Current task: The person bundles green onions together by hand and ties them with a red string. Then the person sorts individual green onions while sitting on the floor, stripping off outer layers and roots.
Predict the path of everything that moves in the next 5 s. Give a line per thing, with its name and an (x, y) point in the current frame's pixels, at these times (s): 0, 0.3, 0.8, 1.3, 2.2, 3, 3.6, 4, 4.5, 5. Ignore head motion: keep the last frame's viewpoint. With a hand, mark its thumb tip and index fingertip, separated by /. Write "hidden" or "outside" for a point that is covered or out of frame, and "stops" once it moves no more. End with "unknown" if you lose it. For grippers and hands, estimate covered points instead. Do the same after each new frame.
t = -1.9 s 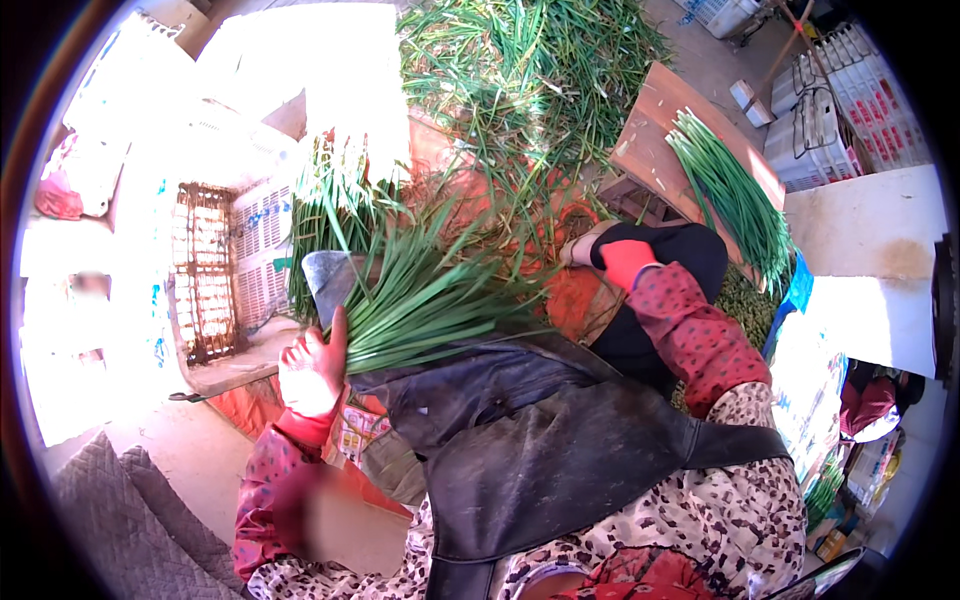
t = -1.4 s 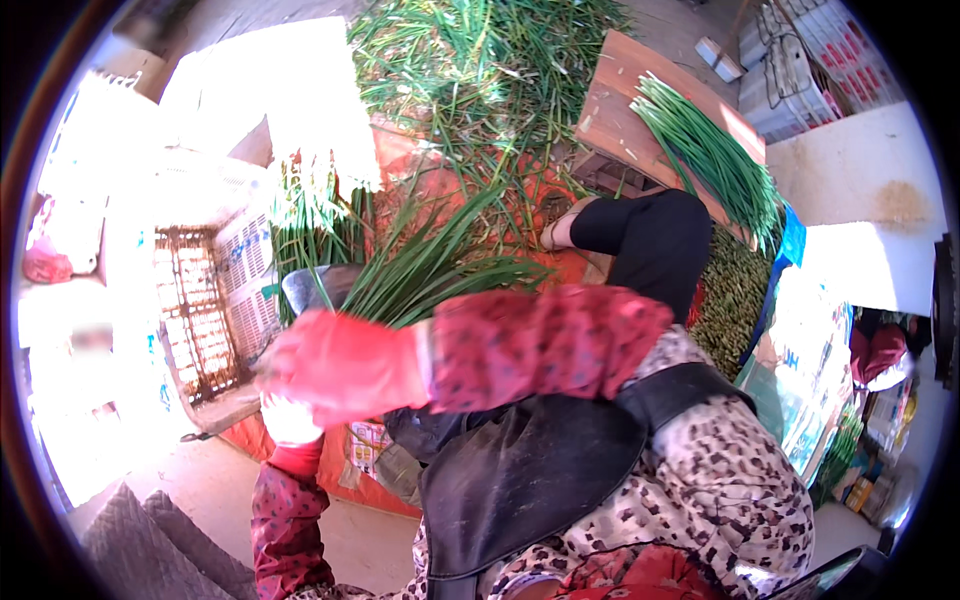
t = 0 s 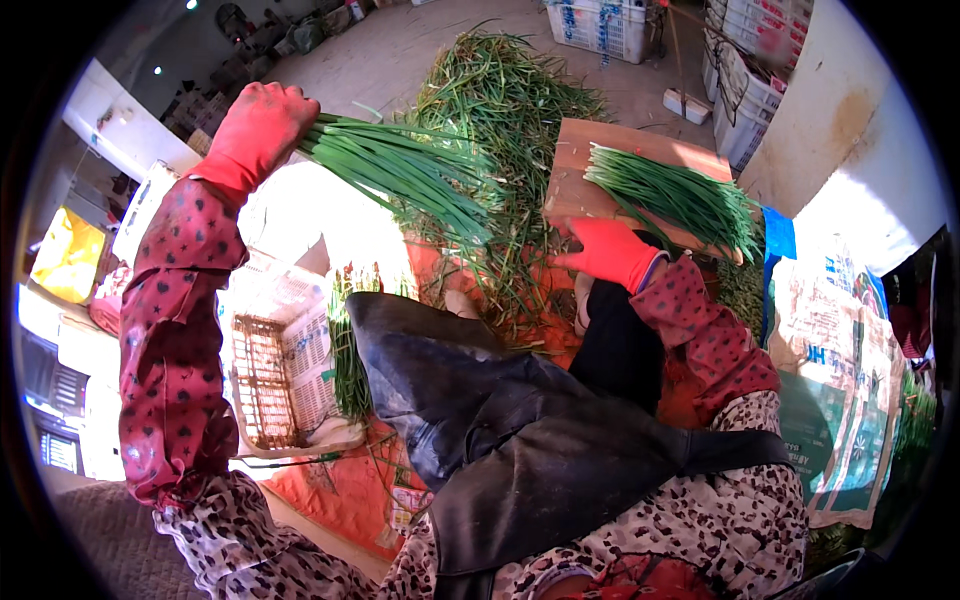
bunch of cleaned green onions: (382, 157) (520, 107) (666, 96) (687, 128) (654, 170) (690, 171) (674, 159) stops
red string: hidden hidden hidden hidden (636, 238) (641, 221) (635, 185) (640, 180) (636, 189) (637, 202)
left hand: (293, 118)/(296, 111) (406, 65)/(420, 54) (585, 75)/(605, 68) (566, 136)/(557, 122) (600, 232)/(624, 194) (630, 198)/(648, 152) (632, 200)/(644, 157) (634, 154)/(628, 149) (637, 170)/(629, 167) (632, 178)/(628, 177)
right hand: (561, 267)/(554, 221) (460, 139)/(483, 37) (629, 152)/(635, 96) (697, 160)/(699, 138) (651, 191)/(648, 179) (645, 247)/(640, 223) (634, 195)/(638, 200) (640, 169)/(647, 174) (639, 172)/(645, 177) (637, 178)/(642, 185)

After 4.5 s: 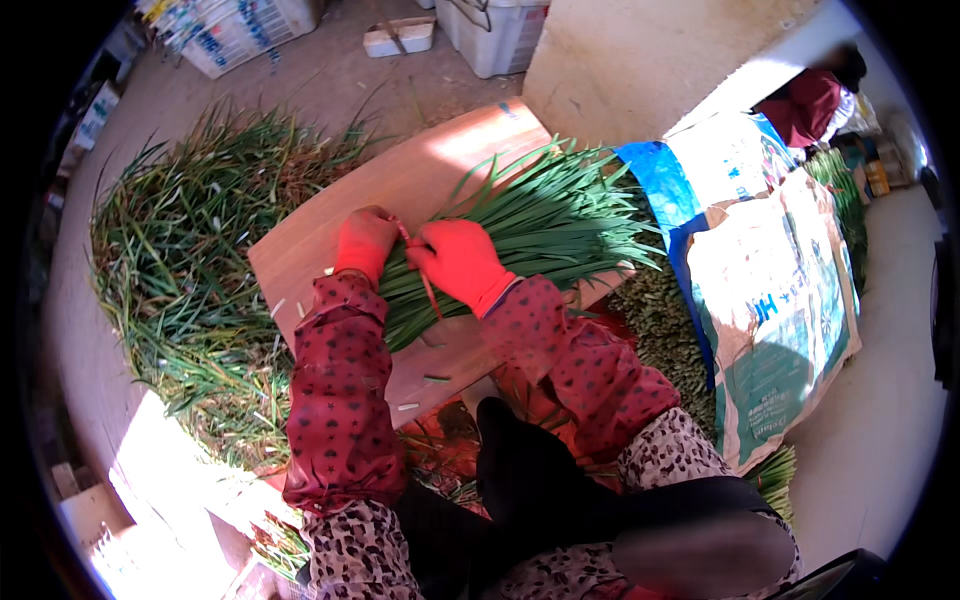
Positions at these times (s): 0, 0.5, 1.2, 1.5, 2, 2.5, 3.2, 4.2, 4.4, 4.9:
bunch of cleaned green onions: (510, 240) (510, 240) (510, 240) (510, 240) (510, 240) (468, 240) (474, 261) (425, 197) (443, 189) (421, 260)
red string: (420, 273) (434, 285) (446, 283) (452, 284) (444, 295) (427, 277) (433, 328) (391, 322) (424, 349) (399, 314)
left hand: (396, 224)/(383, 223) (400, 247)/(393, 244) (407, 243)/(408, 231) (412, 240)/(410, 238) (376, 292)/(332, 270) (431, 314)/(383, 262) (460, 340)/(411, 294) (383, 295)/(396, 255) (446, 325)/(400, 223) (438, 357)/(366, 303)
right hand: (409, 259)/(421, 254) (409, 255)/(421, 249) (411, 248)/(428, 236) (413, 245)/(429, 237) (402, 253)/(413, 246) (414, 462)/(405, 454) (461, 347)/(449, 319) (411, 311)/(409, 258) (426, 320)/(425, 268) (435, 329)/(431, 305)

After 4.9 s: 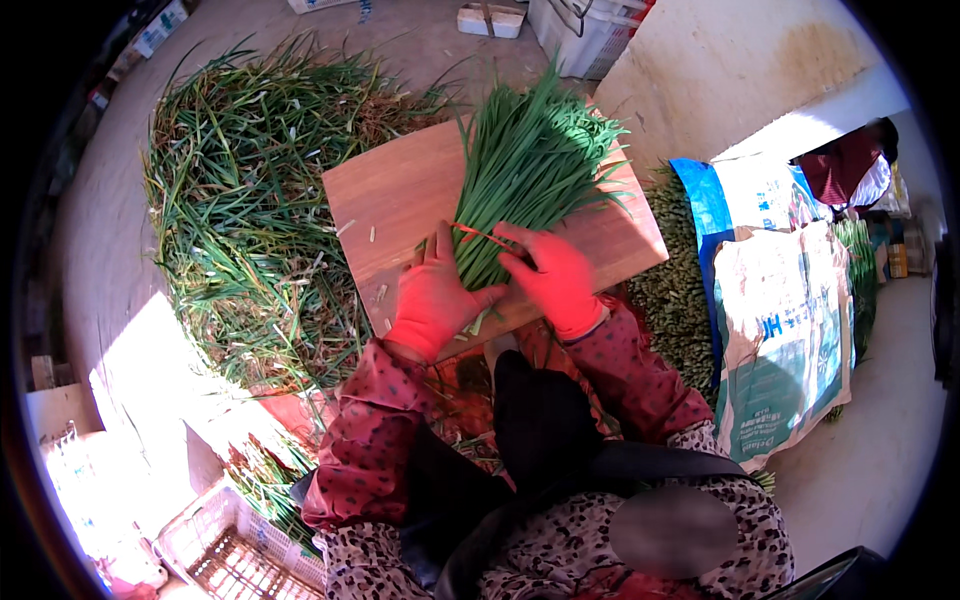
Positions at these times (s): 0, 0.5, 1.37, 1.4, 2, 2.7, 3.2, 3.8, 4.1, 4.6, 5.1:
bunch of cleaned green onions: (507, 195) (520, 177) (505, 233) (506, 235) (510, 213) (405, 229) (326, 403) (331, 435) (345, 452) (328, 452) (332, 444)
red string: (477, 234) (466, 219) hidden hidden hidden (445, 375) (426, 453) (438, 466) (435, 466) (412, 446) (420, 440)
left hand: (494, 288)/(440, 223) (467, 280)/(443, 218) (492, 243)/(484, 226) (492, 246)/(482, 228) (442, 245)/(425, 232) (459, 352)/(413, 304) (345, 417)/(339, 380) (363, 442)/(347, 419) (354, 449)/(346, 418) (323, 445)/(323, 413) (332, 438)/(326, 409)
right hand: (504, 257)/(505, 236) (489, 210)/(482, 223) (492, 208)/(493, 219) (491, 210)/(492, 222) (454, 276)/(446, 287) (431, 328)/(424, 258) (384, 437)/(375, 365) (394, 449)/(407, 434) (408, 455)/(419, 445) (506, 567)/(494, 553) (454, 476)/(462, 469)

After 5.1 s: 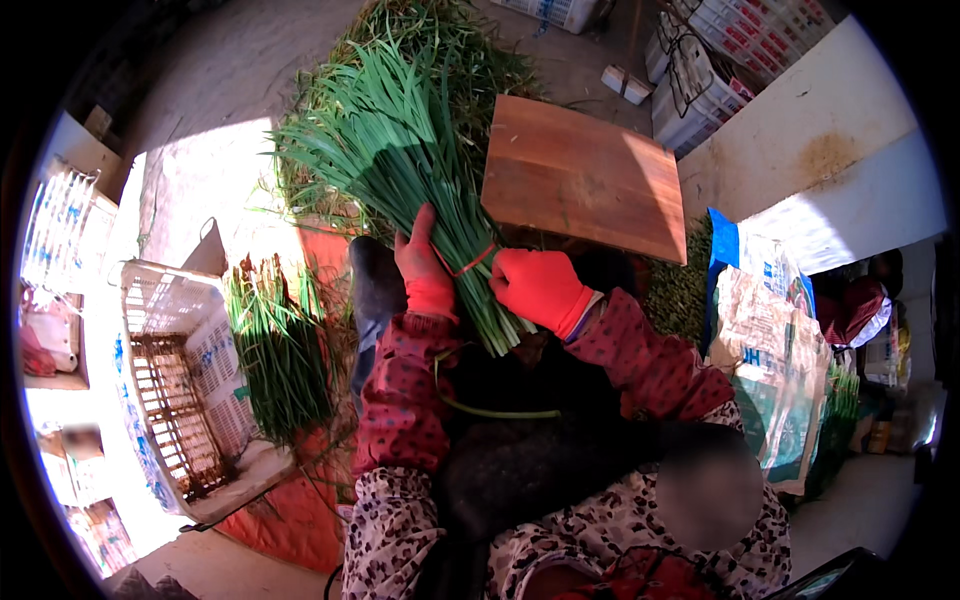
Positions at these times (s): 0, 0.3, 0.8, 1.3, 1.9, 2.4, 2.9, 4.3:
bunch of cleaned green onions: (430, 202) (412, 197) (481, 193) (502, 232) (499, 241) (511, 241) (507, 239) (470, 223)
red string: (475, 259) (463, 254) (500, 297) (516, 312) (518, 323) (535, 337) (530, 338) (491, 327)
left hand: (424, 208)/(421, 203) (409, 205)/(416, 196) (466, 238)/(463, 213) (492, 259)/(489, 241) (485, 268)/(485, 256) (509, 280)/(502, 259) (495, 285)/(494, 262) (444, 265)/(470, 246)
right hand: (497, 280)/(507, 276) (524, 407)/(524, 387) (496, 211)/(500, 195) (527, 228)/(533, 210) (541, 241)/(551, 221) (528, 194)/(539, 193) (559, 153)/(555, 145) (563, 273)/(559, 243)

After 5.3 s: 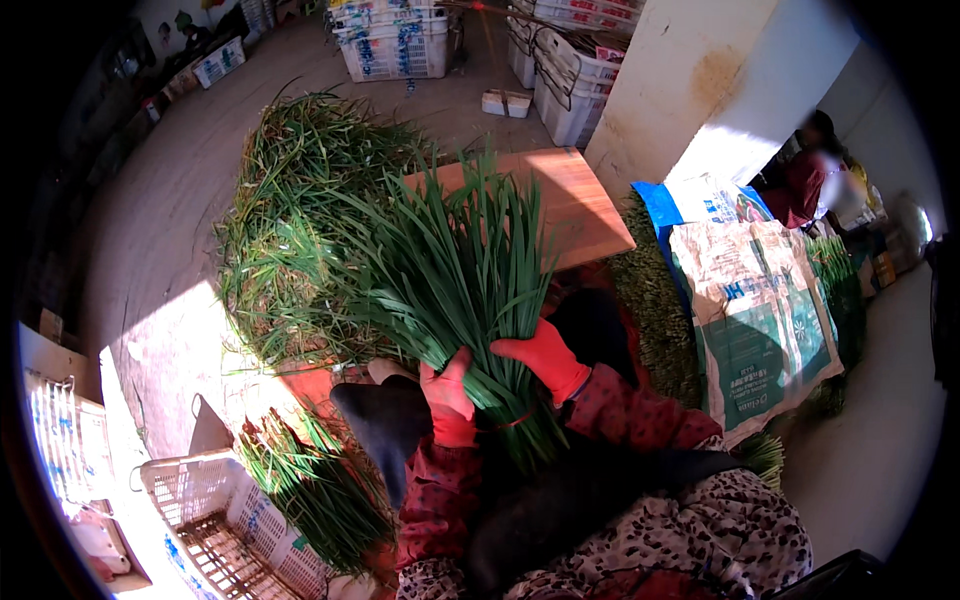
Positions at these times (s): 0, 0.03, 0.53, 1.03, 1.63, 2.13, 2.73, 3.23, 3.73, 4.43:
bunch of cleaned green onions: (477, 315) (479, 313) (486, 298) (659, 306) (777, 353) (746, 272) (772, 320) (831, 425) (750, 453) (749, 417)
red string: (511, 423) (509, 423) (490, 320) (622, 331) (709, 347) (764, 249) (743, 276) (809, 371) (725, 437) (734, 430)
left hand: (459, 351)/(448, 331) (461, 350)/(450, 330) (426, 269)/(446, 257) (538, 239)/(547, 231) (655, 354)/(714, 326) (752, 235)/(751, 229) (712, 252)/(715, 260) (686, 432)/(682, 437) (648, 390)/(646, 382) (493, 337)/(491, 320)
right hand: (494, 343)/(494, 317) (494, 342)/(494, 315) (584, 274)/(572, 277) (647, 335)/(648, 320) (692, 326)/(671, 315) (735, 322)/(714, 329) (706, 338)/(722, 283) (781, 413)/(777, 394) (696, 442)/(713, 462) (624, 427)/(623, 431)

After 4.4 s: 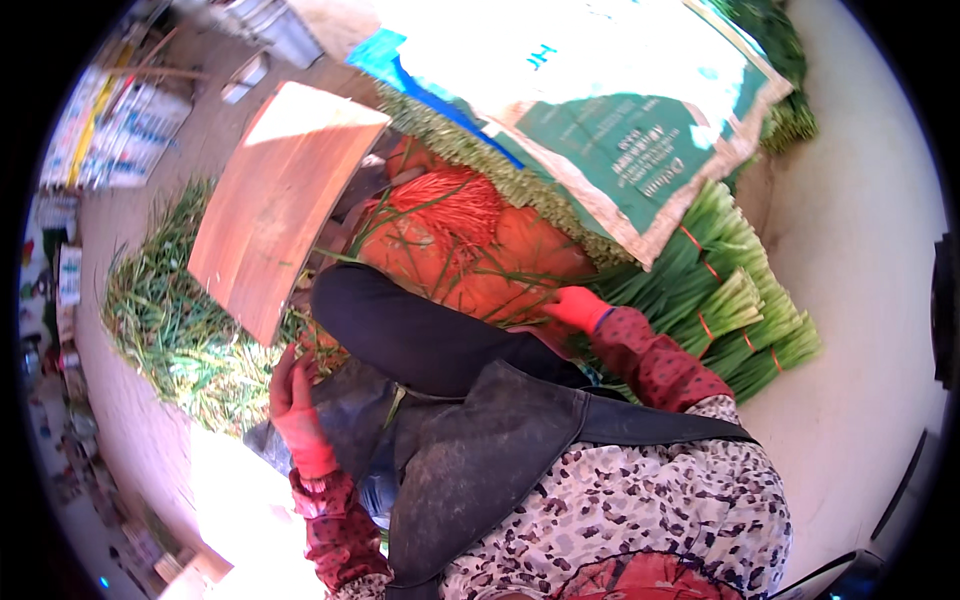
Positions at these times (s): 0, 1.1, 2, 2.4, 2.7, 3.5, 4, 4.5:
bunch of untrimmed green onions: (329, 531) (329, 531) (329, 531) (329, 531) (329, 531) (343, 505) (334, 491) (350, 482)
left hand: (296, 369)/(291, 348) (306, 546)/(304, 540) (330, 520)/(318, 524) (343, 526)/(332, 524) (389, 537)/(381, 535) (360, 488)/(357, 513) (369, 487)/(361, 500) (354, 514)/(344, 531)
right hand: (544, 307)/(550, 306) (524, 318)/(536, 320) (276, 189)/(267, 182) (282, 246)/(282, 232) (290, 426)/(286, 416) (361, 449)/(371, 442) (333, 472)/(340, 467) (340, 460)/(347, 453)

